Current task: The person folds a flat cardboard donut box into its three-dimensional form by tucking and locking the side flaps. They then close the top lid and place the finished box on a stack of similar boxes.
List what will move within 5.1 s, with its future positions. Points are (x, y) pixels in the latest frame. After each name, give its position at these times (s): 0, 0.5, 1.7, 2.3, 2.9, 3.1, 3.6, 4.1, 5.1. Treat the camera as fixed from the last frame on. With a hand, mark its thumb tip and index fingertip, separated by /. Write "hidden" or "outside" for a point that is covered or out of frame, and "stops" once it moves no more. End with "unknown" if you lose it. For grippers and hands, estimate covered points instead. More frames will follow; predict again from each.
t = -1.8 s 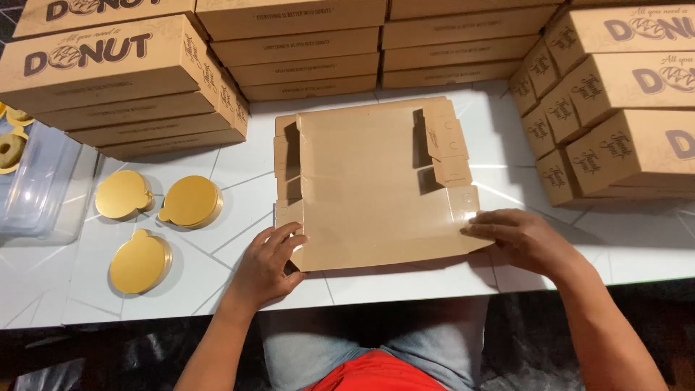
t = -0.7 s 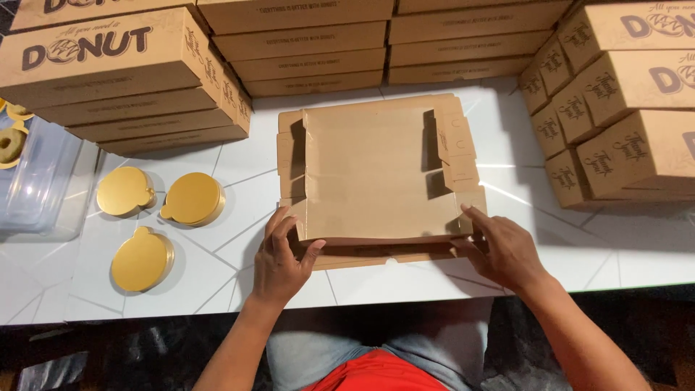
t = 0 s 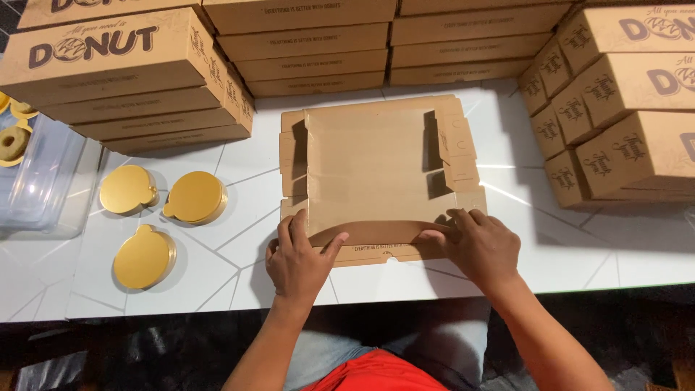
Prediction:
left hand: (345, 236)/(302, 210) (340, 247)/(301, 203) (299, 233)/(282, 208) (295, 241)/(292, 217) (293, 233)/(289, 216) (291, 231)/(289, 215) (292, 230)/(289, 212) (294, 229)/(284, 215) (296, 229)/(288, 219)
right hand: (434, 234)/(453, 211) (460, 239)/(455, 224) (419, 248)/(418, 219) (353, 240)/(357, 231) (327, 223)/(308, 212) (315, 225)/(301, 220) (315, 217)/(306, 220) stops

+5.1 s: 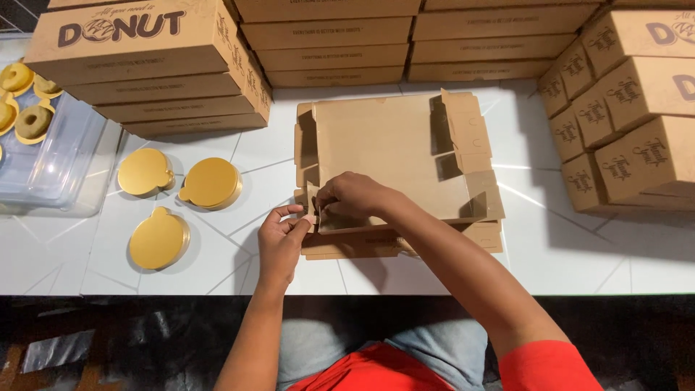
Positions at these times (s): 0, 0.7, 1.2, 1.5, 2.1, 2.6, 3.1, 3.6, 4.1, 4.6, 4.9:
left hand: (310, 219)/(303, 209) (321, 213)/(305, 198) (328, 228)/(326, 206) (316, 231)/(316, 234) (324, 228)/(316, 234) (325, 230)/(316, 234) (322, 187)/(313, 186) (320, 144)/(315, 147) (315, 186)/(307, 148) (318, 190)/(306, 159) (314, 197)/(296, 183)
right hand: (327, 212)/(319, 215) (333, 205)/(324, 207) (349, 232)/(348, 230) (342, 229)/(344, 219) (362, 221)/(364, 220) (408, 235)/(408, 221) (367, 201)/(358, 200) (368, 208)/(366, 208) (358, 209)/(362, 203) (335, 204)/(338, 204) (338, 209)/(339, 204)

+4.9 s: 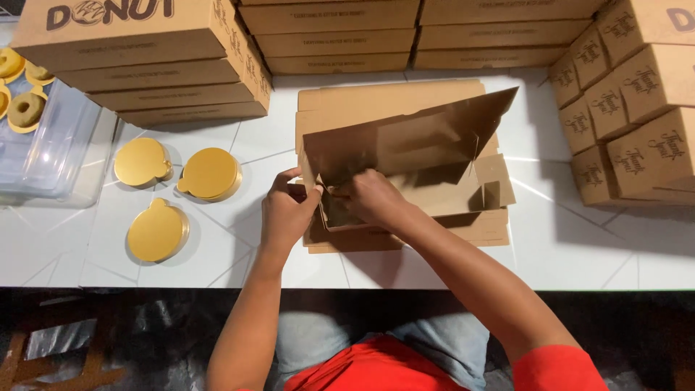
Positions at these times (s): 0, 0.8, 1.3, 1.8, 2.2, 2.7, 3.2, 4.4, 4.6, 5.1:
brown cardboard donut box: (397, 172) (398, 175) (398, 169) (399, 173) (395, 159) stops
left hand: (317, 190)/(299, 175) (318, 191)/(309, 176) (321, 189)/(309, 175) (324, 191)/(309, 180) (321, 189)/(308, 177) (312, 191)/(306, 176) (319, 155)/(317, 166) (322, 165)/(323, 169) (320, 164)/(323, 174) (316, 164)/(328, 157)
right hand: (341, 202)/(342, 197) (337, 204)/(342, 199) (346, 204)/(346, 201) (343, 207)/(344, 201) (338, 191)/(333, 186) (324, 171)/(326, 158) (332, 173)/(326, 171) (326, 188)/(320, 176) (328, 186)/(322, 176) (338, 182)/(329, 176)

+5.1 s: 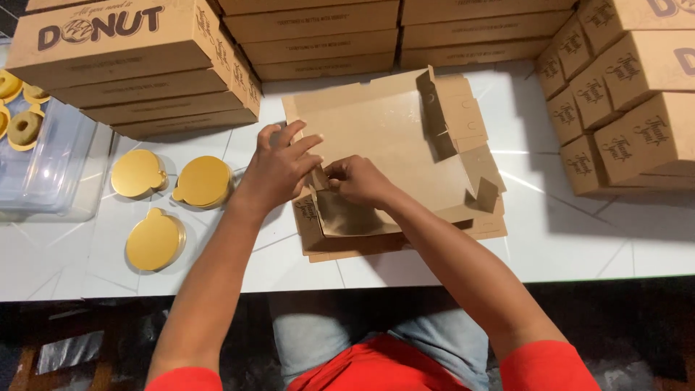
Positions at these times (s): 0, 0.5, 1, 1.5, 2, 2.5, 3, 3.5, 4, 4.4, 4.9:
brown cardboard donut box: (382, 157) (381, 158) (380, 158) (380, 158) (381, 154) (386, 175) (387, 185) (387, 185) (387, 175) (386, 181) (383, 175)
left hand: (306, 168)/(317, 161) (309, 171)/(305, 165) (309, 170)/(307, 165) (314, 195)/(294, 175) (309, 197)/(306, 193) (308, 200)/(310, 203) (313, 197)/(310, 196) (309, 205)/(305, 202) (317, 198)/(307, 206) (306, 197)/(302, 211) (356, 234)/(343, 213)
right hand: (328, 185)/(320, 180) (326, 186)/(322, 181) (324, 185)/(317, 177) (312, 172)/(315, 171) (322, 175)/(322, 176) (326, 208)/(327, 203) (323, 210)/(326, 208) (317, 207)/(322, 206) (348, 216)/(333, 214) (342, 214)/(376, 222) (393, 231)/(389, 224)

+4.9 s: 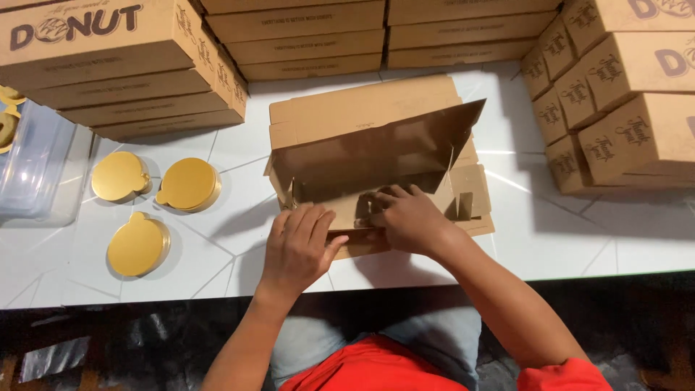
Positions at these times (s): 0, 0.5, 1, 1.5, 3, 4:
brown cardboard donut box: (371, 176) (347, 178) (334, 174) (338, 174) (348, 181) (349, 185)
left hand: (345, 235)/(332, 215) (321, 231)/(312, 226) (351, 227)/(354, 221) (397, 219)/(381, 216) (409, 169)/(403, 162) (417, 168)/(412, 174)
right hand: (382, 232)/(379, 225) (404, 223)/(404, 213) (400, 216)/(399, 210) (444, 203)/(460, 172) (438, 161)/(434, 169) (426, 160)/(428, 167)

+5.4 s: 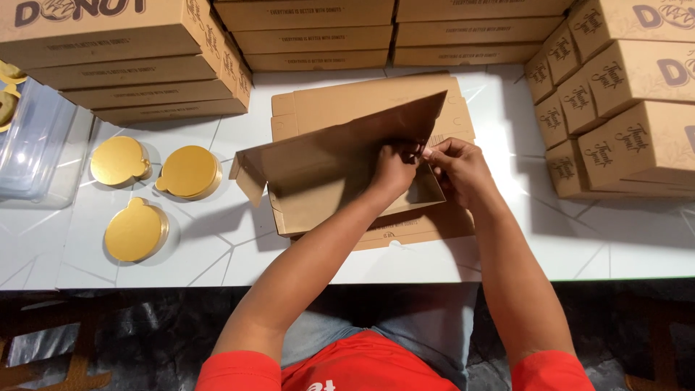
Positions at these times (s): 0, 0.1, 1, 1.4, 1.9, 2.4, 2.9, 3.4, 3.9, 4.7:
brown cardboard donut box: (350, 174) (350, 174) (360, 188) stops
left hand: (420, 154)/(419, 161) (422, 153)/(421, 158) (425, 189)/(414, 161) (434, 201)/(423, 159) (426, 198)/(426, 172) (428, 197)/(426, 176) (432, 195)/(429, 179) (427, 189)/(423, 180) (433, 190)/(426, 187) (398, 223)/(404, 205)
right hand: (426, 156)/(430, 159) (427, 151)/(430, 151) (434, 175)/(437, 181) (443, 161)/(441, 176) (438, 194)/(434, 175) (445, 181)/(449, 180) (449, 175)/(445, 184) (444, 168)/(442, 182) (440, 178)/(448, 195) (444, 184)/(450, 180)

